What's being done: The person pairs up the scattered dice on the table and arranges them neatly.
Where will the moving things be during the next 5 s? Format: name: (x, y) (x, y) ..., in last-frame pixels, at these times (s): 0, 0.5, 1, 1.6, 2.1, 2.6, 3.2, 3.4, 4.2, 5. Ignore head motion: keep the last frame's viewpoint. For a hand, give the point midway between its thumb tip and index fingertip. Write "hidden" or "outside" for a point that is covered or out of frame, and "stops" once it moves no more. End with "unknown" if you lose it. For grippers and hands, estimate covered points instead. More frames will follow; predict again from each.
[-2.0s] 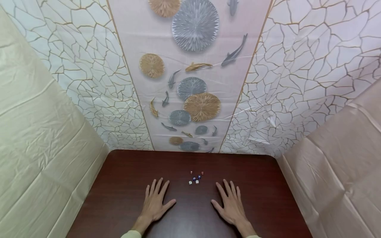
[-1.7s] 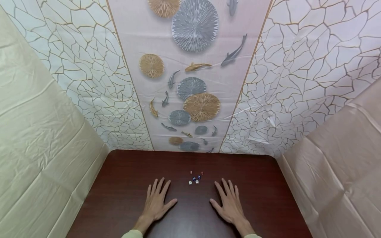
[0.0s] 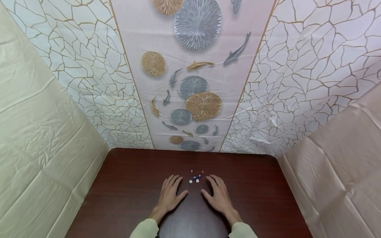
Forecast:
white die: (198, 180) (198, 180) (198, 180) (198, 180) (197, 181) (198, 183) (199, 192) (200, 195) (199, 199) (199, 199)
right hand: (208, 182) (205, 181) (203, 181) (201, 180) (201, 180) (202, 182) (204, 191) (204, 195) (203, 199) (203, 199)

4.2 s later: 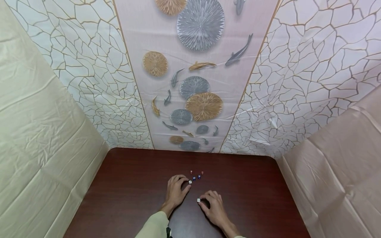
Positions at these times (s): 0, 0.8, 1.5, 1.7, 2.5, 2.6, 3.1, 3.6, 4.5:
white die: (190, 182) (190, 182) (190, 182) (190, 182) (188, 187) (189, 188) (192, 195) (195, 200) (195, 200)
left hand: (194, 182) (194, 181) (194, 181) (193, 182) (193, 187) (193, 188) (195, 195) (198, 200) (199, 199)

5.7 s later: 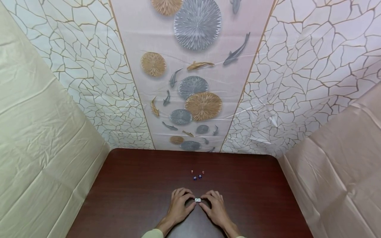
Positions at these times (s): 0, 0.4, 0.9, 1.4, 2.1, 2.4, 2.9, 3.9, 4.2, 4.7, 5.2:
blue die: (200, 177) (200, 177) (200, 177) (200, 177) (200, 177) (200, 177) (200, 176) (202, 180) (202, 183) (201, 189) (199, 191)
right hand: (203, 199) (205, 198) (207, 188) (205, 180) (204, 176) (204, 175) (204, 176) (206, 180) (206, 183) (205, 189) (203, 190)

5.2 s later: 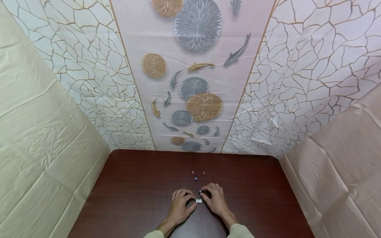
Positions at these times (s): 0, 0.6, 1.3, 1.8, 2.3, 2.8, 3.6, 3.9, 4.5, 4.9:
left hand: (200, 201) (200, 201) (200, 201) (200, 201) (198, 196) (196, 186) (198, 178) stops

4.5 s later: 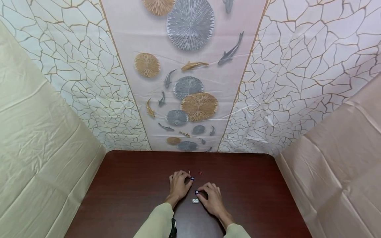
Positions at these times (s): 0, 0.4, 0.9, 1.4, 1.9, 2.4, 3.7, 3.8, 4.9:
blue die: (192, 178) (192, 179) (191, 179) (190, 183) (191, 189) (193, 192) stops
left hand: (196, 178) (196, 178) (194, 179) (193, 183) (195, 189) (196, 191) stops
right hand: (201, 192) (201, 192) (201, 192) (201, 191) (201, 191) (201, 191) (201, 191) (201, 191) (207, 185)

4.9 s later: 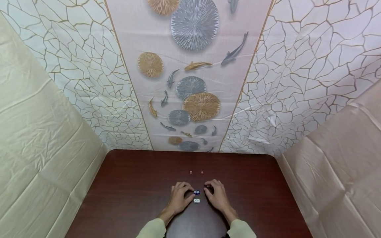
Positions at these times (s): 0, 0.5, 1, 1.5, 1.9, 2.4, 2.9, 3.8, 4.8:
small red die: (202, 173) (202, 173) (202, 173) (202, 172) (202, 173) (202, 176) (200, 181) (197, 184) (197, 184)
right hand: (208, 185) (208, 176) (206, 172) (205, 172) (205, 172) (205, 175) (203, 181) (201, 184) (201, 184)

